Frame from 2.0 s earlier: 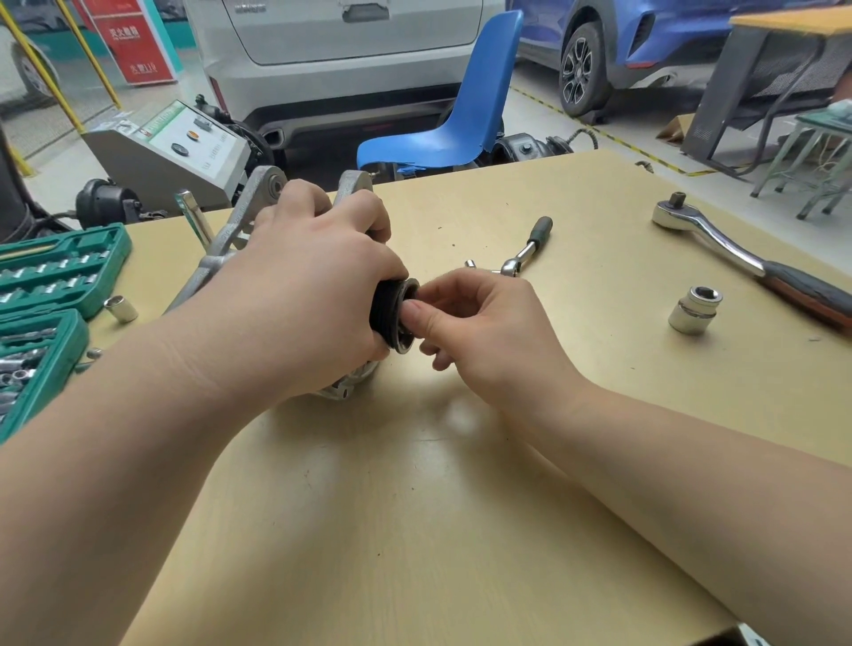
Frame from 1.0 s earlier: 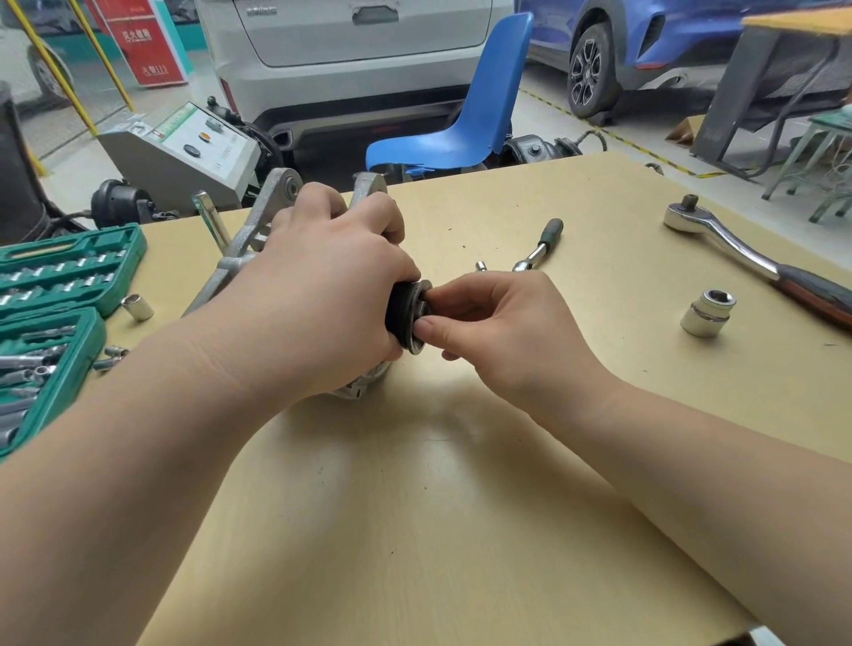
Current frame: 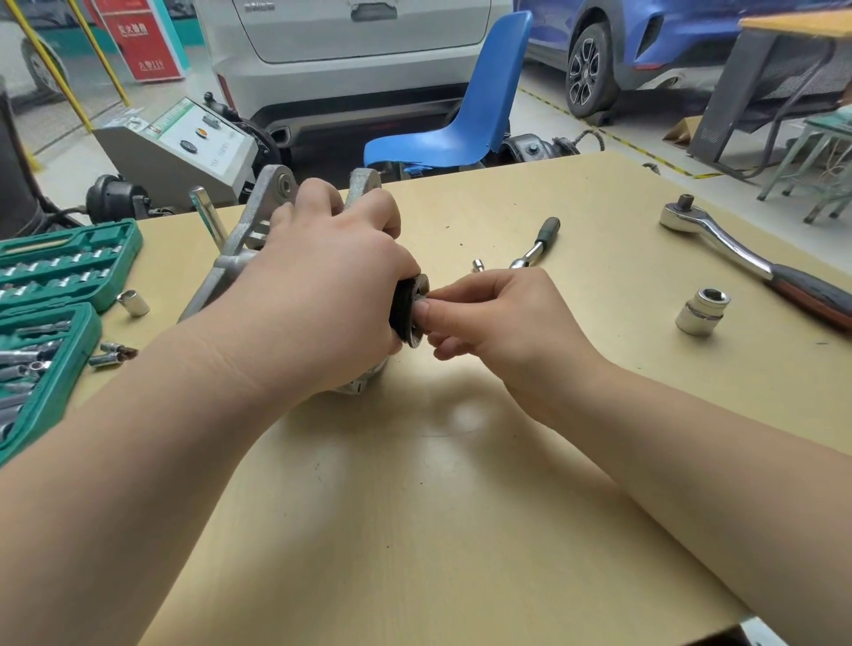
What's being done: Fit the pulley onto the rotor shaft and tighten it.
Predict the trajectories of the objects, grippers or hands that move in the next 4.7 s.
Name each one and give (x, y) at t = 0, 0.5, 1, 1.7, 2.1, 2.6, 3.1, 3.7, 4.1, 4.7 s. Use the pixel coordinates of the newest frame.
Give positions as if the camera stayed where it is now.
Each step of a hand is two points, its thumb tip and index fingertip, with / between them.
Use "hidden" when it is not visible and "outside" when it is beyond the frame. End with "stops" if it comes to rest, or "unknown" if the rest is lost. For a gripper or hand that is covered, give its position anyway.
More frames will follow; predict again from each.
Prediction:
large chrome socket: (702, 312) (702, 312) (702, 312) (702, 312) (633, 307) (454, 303) (444, 296) (449, 302) (451, 296) (437, 317)
left hand: (420, 308)/(421, 273) (423, 315)/(422, 267) (444, 336)/(449, 242) (436, 299)/(430, 280) (425, 328)/(430, 279) (424, 327)/(426, 283) (417, 324)/(425, 258) (413, 310)/(422, 260) (410, 307)/(422, 258) (414, 302)/(423, 257)
right hand: (419, 313)/(425, 316) (421, 317)/(421, 299) (422, 301)/(420, 318) (492, 260)/(497, 277) (608, 320)/(604, 305) (448, 324)/(453, 286) (442, 318)/(439, 280) (450, 321)/(446, 281) (450, 314)/(451, 274) (439, 315)/(440, 314)

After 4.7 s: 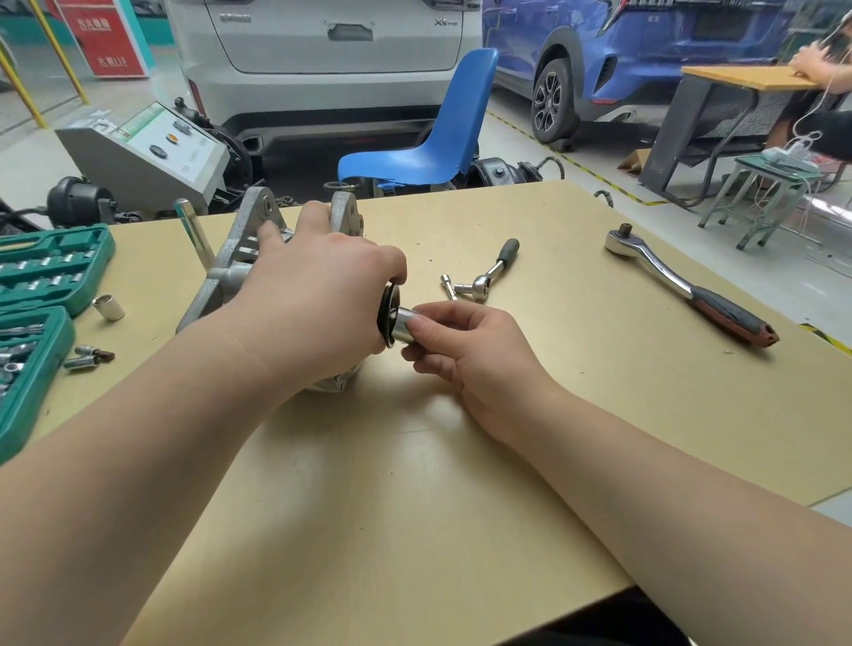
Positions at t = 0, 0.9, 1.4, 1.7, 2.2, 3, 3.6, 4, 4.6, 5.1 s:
silver alternator: (280, 289) (280, 289) (278, 289) (278, 288) (278, 288) (279, 289) (279, 290) (286, 293) (300, 308) (311, 307)
black grooved pulley: (387, 313) (387, 319) (386, 316) (385, 315) (385, 315) (387, 316) (388, 316) (385, 309) (381, 298) (381, 278)
large chrome socket: (407, 325) (416, 332) (413, 317) (415, 315) (410, 315) (410, 319) (407, 317) (412, 311) (405, 295) (403, 281)
left hand: (387, 312)/(396, 272) (389, 324)/(404, 290) (385, 321)/(385, 277) (387, 326)/(383, 286) (387, 327)/(382, 285) (386, 319)/(378, 290) (384, 319)/(379, 289) (373, 305)/(367, 296) (211, 244)/(212, 227) (215, 270)/(246, 263)
right hand: (409, 324)/(410, 324) (418, 322)/(403, 332) (408, 329)/(416, 306) (417, 322)/(423, 295) (422, 304)/(426, 300) (428, 301)/(419, 311) (422, 313)/(421, 309) (430, 296)/(417, 301) (416, 277)/(414, 310) (416, 295)/(406, 275)

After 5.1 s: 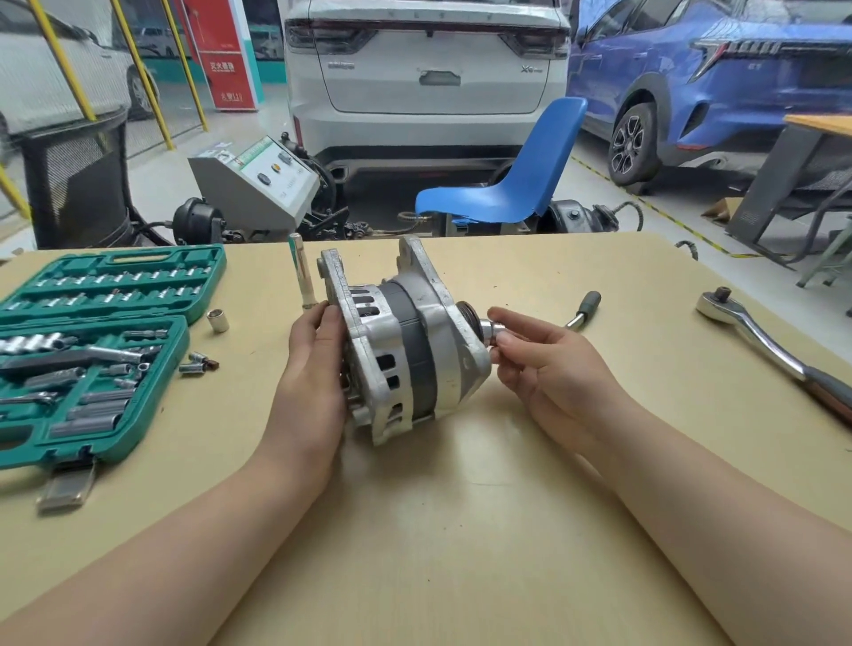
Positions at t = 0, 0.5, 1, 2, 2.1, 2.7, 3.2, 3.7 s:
silver alternator: (399, 346) (395, 351) (396, 349) (406, 352) (410, 354) (423, 352) (424, 354) (419, 359)
large chrome socket: (493, 333) (488, 362) (506, 356) hidden hidden hidden hidden hidden
left hand: (323, 305)/(346, 299) (323, 305)/(351, 306) (327, 301)/(353, 299) (356, 335)/(350, 317) (368, 339)/(351, 323) (378, 360)/(365, 303) (378, 362)/(335, 276) (385, 363)/(326, 270)
right hand: (496, 343)/(487, 322) (477, 338)/(460, 346) (501, 373)/(488, 341) (463, 375)/(472, 307) (471, 373)/(484, 299) (495, 346)/(481, 313) (501, 336)/(487, 352) (504, 337)/(484, 337)

